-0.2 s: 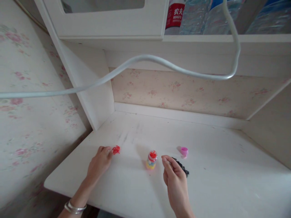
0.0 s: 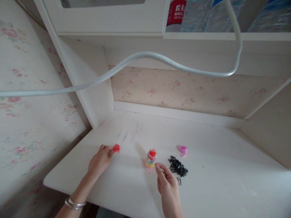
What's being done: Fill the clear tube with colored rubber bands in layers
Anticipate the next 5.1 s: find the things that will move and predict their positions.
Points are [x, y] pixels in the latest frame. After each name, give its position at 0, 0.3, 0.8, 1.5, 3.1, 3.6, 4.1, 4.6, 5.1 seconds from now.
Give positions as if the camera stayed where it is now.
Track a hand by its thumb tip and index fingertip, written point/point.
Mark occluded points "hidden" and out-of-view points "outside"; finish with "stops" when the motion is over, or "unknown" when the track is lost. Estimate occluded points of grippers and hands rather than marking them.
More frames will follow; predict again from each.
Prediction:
red rubber band: hidden [113, 149] [111, 147] [144, 153] hidden hidden hidden hidden hidden
red rubber band: hidden [116, 154] [116, 154] [116, 154] [116, 154] [121, 155] [128, 156] [153, 151] hidden
left hand: [112, 151]/[113, 151] [112, 149]/[111, 152] [110, 148]/[110, 148] [140, 151]/[142, 152] unknown
right hand: [157, 165]/[154, 165] [150, 175]/[148, 175] [152, 174]/[149, 173] [152, 175]/[150, 174] [108, 167]/[107, 168] [114, 155]/[114, 156] [130, 157]/[128, 158] [155, 151]/[153, 154] [160, 158]/[158, 155]

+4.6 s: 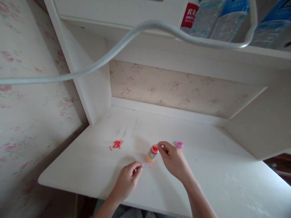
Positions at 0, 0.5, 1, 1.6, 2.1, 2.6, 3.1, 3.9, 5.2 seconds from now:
red rubber band: [110, 148] [110, 148] [110, 148] [110, 148] [110, 148] [120, 146] [133, 143] [145, 144] hidden
left hand: [142, 167]/[145, 168] [142, 166]/[145, 163] [156, 168]/[161, 159] [155, 168]/[163, 157] [153, 166]/[158, 163] [111, 150]/[110, 150] [130, 143]/[130, 144] [145, 146]/[147, 144] [117, 160]/[117, 157]
right hand: [160, 146]/[157, 149] [164, 152]/[161, 149] [162, 155]/[156, 148] [160, 158]/[156, 150] [164, 159]/[160, 150] [160, 178]/[156, 176] [159, 181]/[154, 179] [159, 182]/[154, 184] [129, 153]/[127, 153]

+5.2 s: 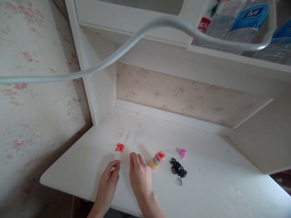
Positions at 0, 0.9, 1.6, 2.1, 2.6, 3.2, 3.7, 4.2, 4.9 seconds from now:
red rubber band: hidden hidden hidden hidden hidden [131, 148] [163, 153] hidden hidden
left hand: [121, 164]/[120, 161] [125, 168]/[124, 164] [122, 156]/[119, 155] [125, 150]/[122, 148] [124, 150]/[121, 149] [130, 149]/[130, 148] [161, 153]/[161, 154] [154, 162]/[164, 154] [156, 160]/[163, 156]
right hand: [133, 158]/[130, 158] [167, 157]/[163, 156] [166, 188]/[161, 186] [164, 189]/[158, 187] [164, 190]/[158, 187] [163, 191]/[157, 188] stops

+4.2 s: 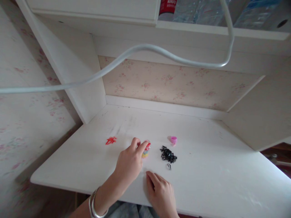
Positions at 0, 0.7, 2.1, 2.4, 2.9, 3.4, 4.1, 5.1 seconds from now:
red rubber band: hidden hidden hidden [116, 142] [147, 143] hidden hidden hidden
left hand: [138, 151]/[147, 142] [140, 149]/[148, 145] [108, 158]/[110, 157] [109, 159]/[111, 157] [111, 159]/[111, 157] [111, 159]/[112, 158] [108, 151]/[109, 149] [111, 138]/[112, 140]
right hand: [150, 177]/[145, 177] [150, 178]/[145, 177] [117, 142]/[116, 140] [121, 148]/[119, 148] [149, 148]/[147, 146] [148, 145]/[146, 143] [155, 165]/[152, 162] [153, 171]/[148, 171]

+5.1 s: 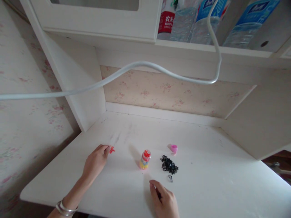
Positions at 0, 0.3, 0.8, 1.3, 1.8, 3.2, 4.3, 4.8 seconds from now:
red rubber band: [112, 148] [118, 148] [130, 150] [147, 151] hidden hidden hidden hidden
red rubber band: hidden hidden hidden [116, 148] [116, 148] [147, 152] hidden hidden
left hand: [110, 148]/[111, 149] [116, 148]/[118, 148] [128, 151]/[130, 151] [144, 152]/[147, 150] [117, 169]/[119, 167] [106, 170]/[107, 168] [109, 169]/[109, 167] [110, 169]/[109, 168]
right hand: [153, 183]/[148, 184] [153, 184]/[148, 184] [151, 185]/[147, 185] [151, 185]/[146, 186] [138, 186]/[135, 189] [149, 154]/[147, 155] [144, 162]/[146, 159] [146, 156]/[145, 156]

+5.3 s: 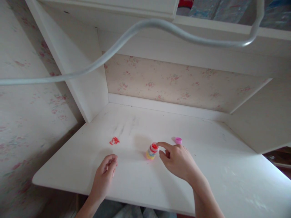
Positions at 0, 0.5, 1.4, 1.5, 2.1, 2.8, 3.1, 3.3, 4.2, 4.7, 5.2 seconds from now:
red rubber band: hidden hidden hidden hidden [131, 146] [149, 141] hidden hidden hidden hidden hidden
red rubber band: hidden hidden hidden hidden hidden [115, 147] [115, 147] [115, 147] [139, 150] [160, 152] [157, 144]
left hand: [118, 159]/[117, 158] [114, 156]/[114, 154] [113, 144]/[113, 145] [113, 143]/[113, 145] [130, 143]/[130, 145] [149, 142]/[149, 142] [130, 156]/[130, 153] [125, 161]/[125, 159] [114, 162]/[115, 162] stops
right hand: [164, 152]/[156, 147] [165, 165]/[173, 172] [160, 173]/[166, 181] [160, 174]/[166, 181] [160, 173]/[166, 181] [161, 175]/[165, 182] [156, 175]/[159, 182] [139, 177]/[139, 182] [117, 150]/[116, 152] [165, 155]/[161, 156] [160, 143]/[157, 144]

